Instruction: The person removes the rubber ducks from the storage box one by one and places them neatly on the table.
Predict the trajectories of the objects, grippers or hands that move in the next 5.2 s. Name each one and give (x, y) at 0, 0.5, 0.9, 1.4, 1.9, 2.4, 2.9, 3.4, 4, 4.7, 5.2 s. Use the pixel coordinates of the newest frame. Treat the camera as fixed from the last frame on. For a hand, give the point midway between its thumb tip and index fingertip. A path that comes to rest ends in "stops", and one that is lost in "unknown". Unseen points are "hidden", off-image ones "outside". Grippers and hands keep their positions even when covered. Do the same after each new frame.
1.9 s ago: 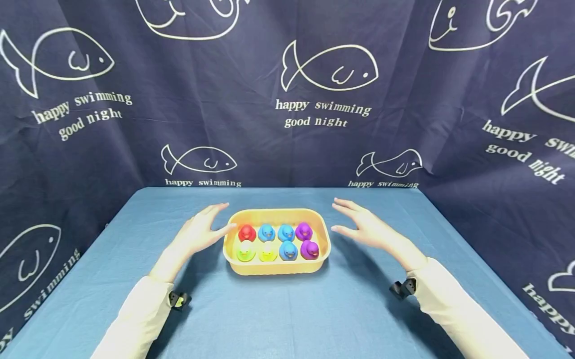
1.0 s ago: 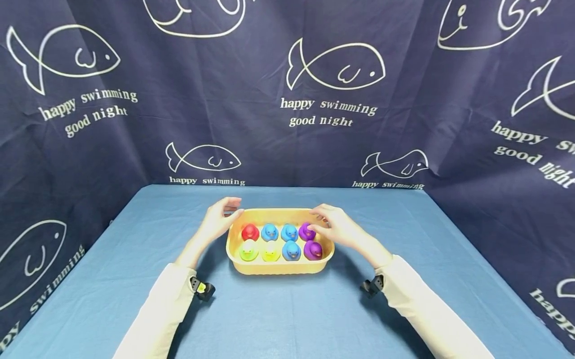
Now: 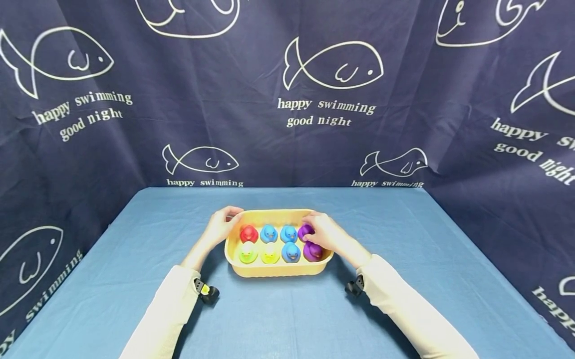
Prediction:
purple rubber duck: (305, 232) (304, 233) (303, 233) (304, 229) (308, 222) (317, 217) (330, 214) (335, 220) (336, 228) stops
right hand: (307, 231) (306, 234) (305, 235) (307, 229) (309, 222) (320, 217) (334, 214) (341, 220) (341, 229) (341, 232) (341, 226)

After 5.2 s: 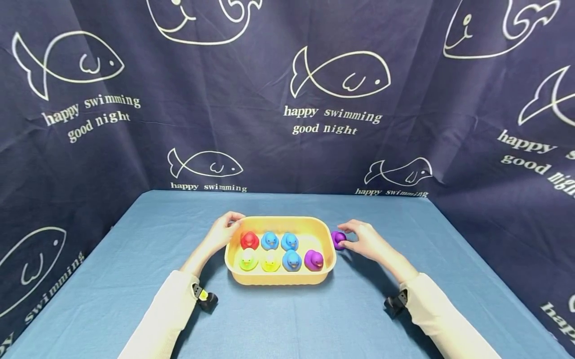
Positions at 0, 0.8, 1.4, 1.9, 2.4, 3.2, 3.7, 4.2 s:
blue rubber duck: (289, 241) (289, 241) (289, 241) (289, 241) (289, 241) (290, 241) (290, 240) (297, 231)
right hand: (345, 236) (324, 223) (303, 231) (294, 238) (291, 242) (294, 242) (294, 238) (301, 232)

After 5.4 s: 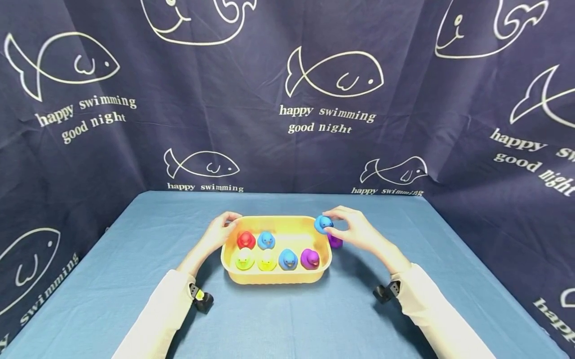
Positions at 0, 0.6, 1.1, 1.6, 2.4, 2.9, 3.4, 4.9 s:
blue rubber duck: (323, 224) (335, 226) (343, 230) (350, 232) (352, 237) (353, 238) (353, 238) hidden
right hand: (329, 225) (343, 225) (351, 228) (357, 229) (360, 235) (361, 236) (362, 238) (324, 224)

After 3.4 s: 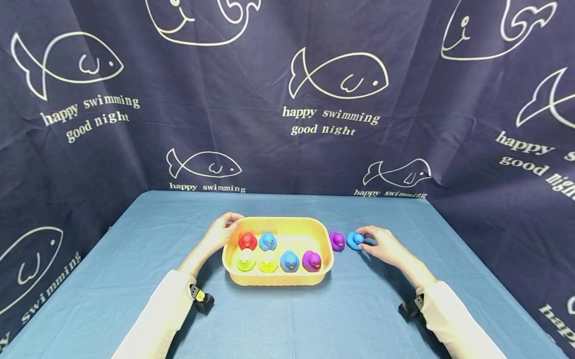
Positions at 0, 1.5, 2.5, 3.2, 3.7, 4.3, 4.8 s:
right hand: (365, 240) (327, 226) (291, 230) (274, 233) (267, 237) stops

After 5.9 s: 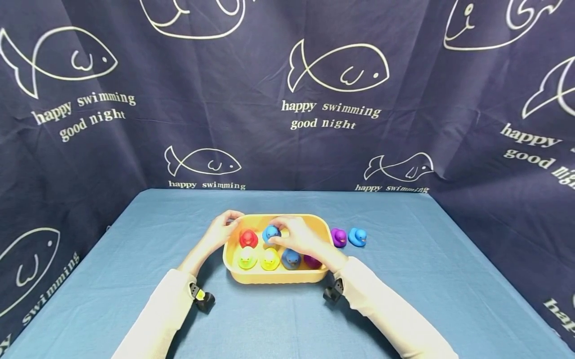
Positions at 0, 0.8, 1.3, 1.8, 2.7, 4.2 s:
blue rubber duck: (271, 234) (284, 232) (294, 232) (308, 230) (330, 227) (364, 229)
right hand: (273, 234) (286, 232) (298, 233) (312, 230) (336, 227) (373, 226)

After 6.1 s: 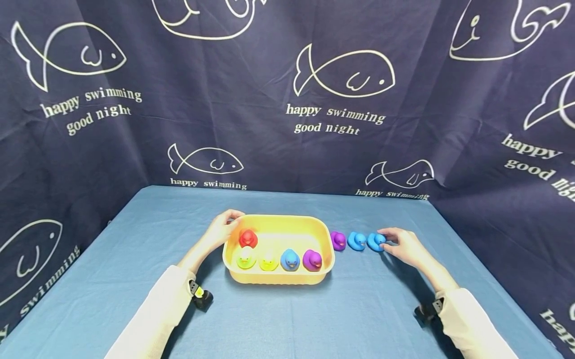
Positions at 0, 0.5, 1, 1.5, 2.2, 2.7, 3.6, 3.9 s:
right hand: (386, 240) (386, 238) (378, 229) (356, 226) (330, 224) (311, 226) (280, 231) (269, 234)

